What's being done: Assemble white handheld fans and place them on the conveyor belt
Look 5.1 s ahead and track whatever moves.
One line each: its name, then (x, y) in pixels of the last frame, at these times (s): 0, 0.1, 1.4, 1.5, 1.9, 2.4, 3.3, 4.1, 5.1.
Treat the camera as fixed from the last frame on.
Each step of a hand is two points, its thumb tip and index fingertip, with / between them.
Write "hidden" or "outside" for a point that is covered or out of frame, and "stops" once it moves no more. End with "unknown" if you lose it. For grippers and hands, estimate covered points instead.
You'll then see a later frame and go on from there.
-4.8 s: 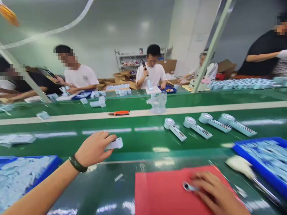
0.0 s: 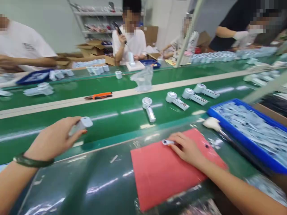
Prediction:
white handheld fan: (81, 125) (131, 142) (203, 178) (203, 178) (203, 178) (203, 178) (203, 178) (176, 172) (178, 183)
small white cover plate with black dot: (168, 143) (170, 140) (217, 200) (218, 202) (219, 208) (221, 211) (195, 177) (172, 166) (172, 176)
left hand: (85, 128)/(83, 124) (128, 144)/(127, 137) (210, 197)/(204, 181) (211, 200)/(204, 183) (219, 203)/(213, 193) (232, 208)/(216, 198) (197, 186)/(191, 174) (167, 169)/(170, 163) (172, 185)/(172, 173)
right hand: (173, 143)/(168, 143) (173, 141)/(170, 139) (223, 186)/(212, 185) (226, 190)/(212, 189) (219, 190)/(207, 189) (219, 194)/(219, 203) (202, 182)/(195, 171) (175, 167)/(174, 167) (172, 181)/(164, 166)

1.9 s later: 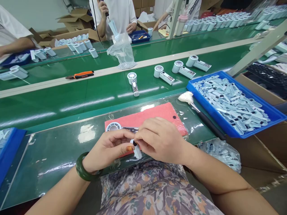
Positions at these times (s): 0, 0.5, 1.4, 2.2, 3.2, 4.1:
white handheld fan: (121, 128) (121, 128) (121, 128) (122, 131) (127, 140) (125, 135)
small white cover plate with black dot: (136, 149) (140, 151) (134, 133) (129, 130) (131, 138) (129, 134)
left hand: (136, 145)/(139, 142) (142, 147)/(142, 145) (131, 138)/(130, 131) (124, 132)/(127, 128) (126, 143)/(130, 135) (125, 138)/(127, 130)
right hand: (138, 137)/(137, 140) (145, 143)/(142, 147) (138, 137)/(137, 129) (133, 132)/(132, 131) (134, 142)/(128, 132) (133, 134)/(128, 126)

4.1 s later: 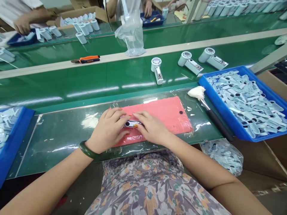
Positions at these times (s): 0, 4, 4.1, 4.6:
white handheld fan: (128, 124) (143, 65) stops
small white cover plate with black dot: hidden (137, 110) (137, 108) (138, 104)
right hand: (136, 124)/(131, 116) (137, 112)/(137, 107) (139, 110)/(138, 107) (142, 105)/(139, 105)

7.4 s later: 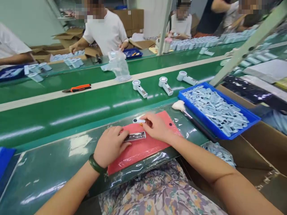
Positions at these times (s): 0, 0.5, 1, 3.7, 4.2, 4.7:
white handheld fan: (131, 137) (125, 141) (133, 148) (121, 99) stops
white handheld fan: hidden hidden hidden outside (12, 142) (95, 136)
small white cover plate with black dot: (139, 121) (129, 138) (135, 146) hidden hidden hidden
small white cover plate with black dot: hidden hidden hidden hidden (135, 120) (146, 128)
left hand: (129, 142)/(129, 135) (127, 138)/(129, 138) (130, 150)/(132, 144) outside unknown
right hand: (141, 123)/(138, 122) (133, 138)/(132, 137) (136, 149)/(129, 142) unknown

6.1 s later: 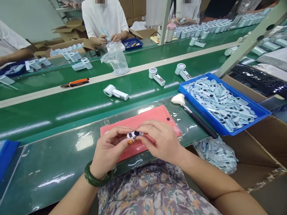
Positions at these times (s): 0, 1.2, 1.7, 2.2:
small white cover plate with black dot: (134, 135) (137, 147) (138, 151) (140, 151)
left hand: (135, 139)/(133, 133) (133, 145)/(131, 140) (134, 148)/(133, 143) (136, 151)/(133, 146)
right hand: (139, 135)/(137, 133) (144, 134)/(139, 137) (141, 141)/(136, 145) (139, 145)/(138, 143)

